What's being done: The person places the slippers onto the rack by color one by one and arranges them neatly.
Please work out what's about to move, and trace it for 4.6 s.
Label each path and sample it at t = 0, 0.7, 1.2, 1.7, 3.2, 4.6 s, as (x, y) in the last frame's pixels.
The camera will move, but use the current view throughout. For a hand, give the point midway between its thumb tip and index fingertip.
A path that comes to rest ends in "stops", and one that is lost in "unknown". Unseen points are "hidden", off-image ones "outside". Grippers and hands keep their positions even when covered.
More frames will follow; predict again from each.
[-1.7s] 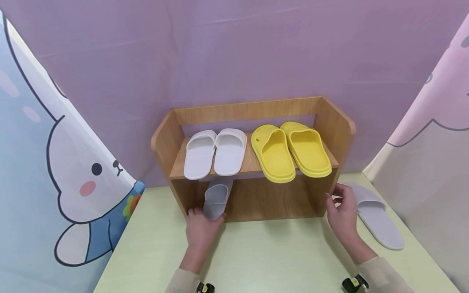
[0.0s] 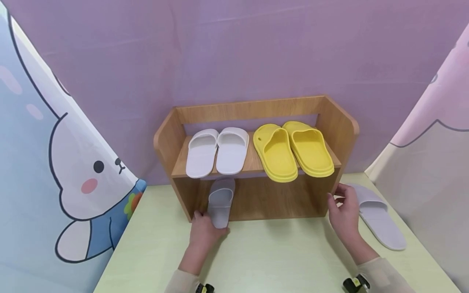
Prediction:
left hand: (216, 224) (218, 223) (217, 222) (200, 218) (182, 200) (182, 201)
right hand: (331, 191) (331, 191) (332, 191) (331, 191) (332, 191) (359, 199)

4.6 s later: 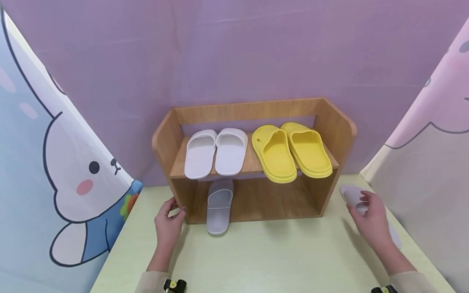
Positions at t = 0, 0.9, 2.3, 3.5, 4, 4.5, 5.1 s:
gray slipper: (366, 210) (366, 210) (369, 213) (365, 186) (367, 179) (374, 173) (380, 169)
right hand: (355, 199) (377, 211) (375, 219) (371, 201) (372, 195) (377, 191) (380, 188)

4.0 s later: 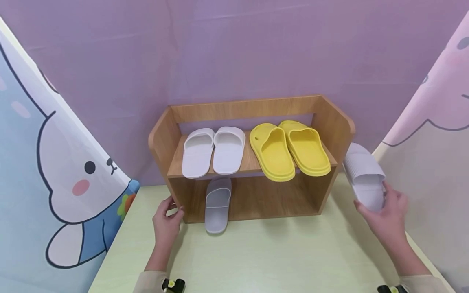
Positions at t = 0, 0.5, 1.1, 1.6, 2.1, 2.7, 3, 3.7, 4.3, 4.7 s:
gray slipper: (366, 177) (373, 171) (379, 167) (379, 167) (365, 168) (335, 172) (320, 175) (285, 190) (264, 207) (257, 212)
right hand: (370, 193) (375, 189) (378, 186) (376, 186) (367, 189) (347, 192) (333, 194) (304, 207) (283, 221) (275, 225)

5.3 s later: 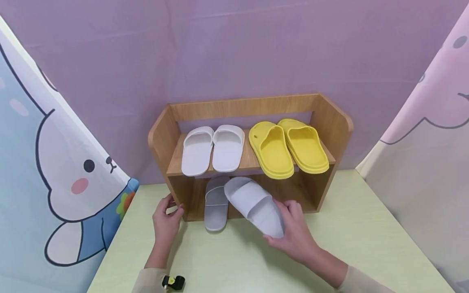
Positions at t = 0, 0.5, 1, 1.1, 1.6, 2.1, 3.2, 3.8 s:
gray slipper: (255, 206) (253, 198) (251, 193) (250, 192) (248, 191) (246, 190) (244, 197) (243, 201)
right hand: (267, 219) (262, 209) (257, 203) (256, 201) (253, 201) (249, 203) (244, 212) (243, 216)

